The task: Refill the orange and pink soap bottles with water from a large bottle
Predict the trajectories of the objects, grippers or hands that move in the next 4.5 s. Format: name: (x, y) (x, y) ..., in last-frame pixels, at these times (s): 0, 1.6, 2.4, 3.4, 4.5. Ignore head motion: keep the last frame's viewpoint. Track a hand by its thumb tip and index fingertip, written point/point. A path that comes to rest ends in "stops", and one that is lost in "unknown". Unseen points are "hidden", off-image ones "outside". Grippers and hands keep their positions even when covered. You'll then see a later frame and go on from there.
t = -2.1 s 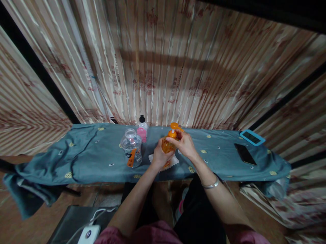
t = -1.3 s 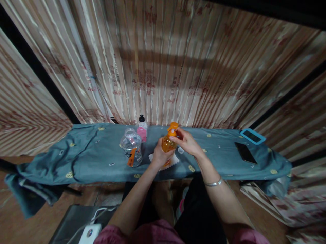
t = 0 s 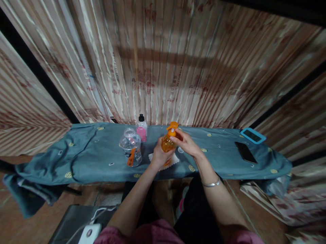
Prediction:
white cloth: (170, 162) (170, 162) (176, 163) (170, 135) (169, 136)
left hand: (174, 149)/(167, 138) (173, 149)/(167, 138) (171, 147)/(163, 137) (167, 150)/(163, 141) (168, 150)/(163, 140)
right hand: (167, 137)/(167, 133) (174, 147)/(174, 145) (175, 155)/(175, 157) (160, 138)/(167, 132) (161, 137)/(165, 135)

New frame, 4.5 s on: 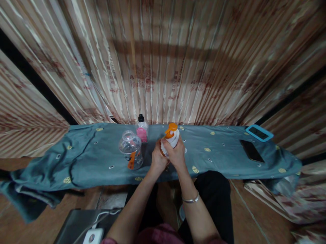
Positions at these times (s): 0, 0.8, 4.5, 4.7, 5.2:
white cloth: (172, 141) (172, 143) hidden (178, 144) (173, 144)
right hand: (163, 138)/(167, 136) (158, 137)/(159, 136) unknown

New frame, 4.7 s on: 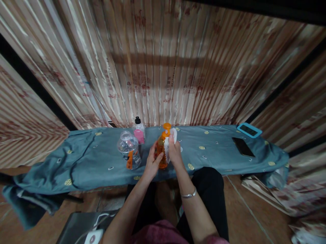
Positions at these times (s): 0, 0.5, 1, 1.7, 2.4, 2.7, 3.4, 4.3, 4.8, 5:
white cloth: (171, 140) (166, 141) (171, 144) (169, 139) (169, 139) (170, 141) (170, 155) (169, 136) (172, 148) (170, 153)
right hand: (167, 135)/(164, 138) (160, 138)/(161, 136) (169, 138)/(165, 141) (165, 134)/(163, 133) (163, 129)/(160, 132) (167, 133)/(164, 136) (170, 147)/(166, 147) (161, 137)/(164, 131) (171, 141)/(167, 141) (171, 145)/(165, 146)

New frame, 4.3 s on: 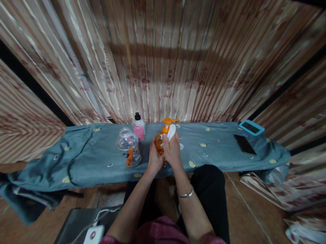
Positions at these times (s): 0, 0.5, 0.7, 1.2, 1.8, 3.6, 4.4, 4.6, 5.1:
orange soap bottle: (164, 142) (163, 142) (164, 141) (164, 140) (158, 139) (182, 121) (180, 121) stops
orange pump top: (168, 124) (167, 124) (169, 123) (168, 121) (159, 120) (187, 105) stops
white cloth: (171, 133) (173, 145) (171, 150) (171, 156) (165, 157) (172, 162) stops
right hand: (163, 134)/(166, 128) (172, 139)/(168, 137) (172, 142)/(166, 143) (174, 144)/(167, 145) (166, 149)/(164, 149) (178, 130)/(182, 126) (177, 127)/(182, 123) stops

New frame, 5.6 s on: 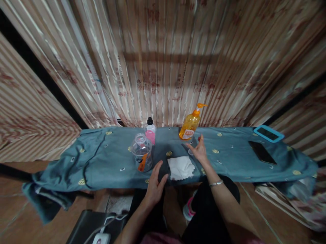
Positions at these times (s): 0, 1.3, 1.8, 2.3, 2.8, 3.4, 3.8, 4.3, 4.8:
white cloth: (181, 167) (178, 169) (175, 168) (170, 169) (177, 170) (187, 174) stops
pink soap bottle: (150, 134) (150, 134) (150, 134) (150, 134) (177, 149) (175, 156) (172, 156) stops
black bottle cap: (150, 121) (150, 121) (150, 121) (149, 122) (184, 132) (180, 141) stops
left hand: (166, 174)/(163, 163) (173, 168)/(169, 157) (166, 164)/(166, 155) (166, 168)/(168, 164) (166, 165)/(164, 160) (165, 171)/(165, 157) (178, 164)/(168, 148) stops

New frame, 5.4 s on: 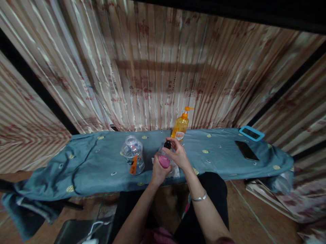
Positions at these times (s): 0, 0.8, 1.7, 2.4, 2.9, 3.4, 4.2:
black bottle cap: (168, 144) (167, 145) (168, 144) (168, 144) (170, 139) (183, 156) (182, 161)
right hand: (164, 146)/(165, 140) (164, 147)/(166, 140) (163, 149)/(165, 140) (163, 148)/(163, 141) (166, 142)/(166, 136) (179, 155)/(181, 154) (179, 162)/(181, 156)

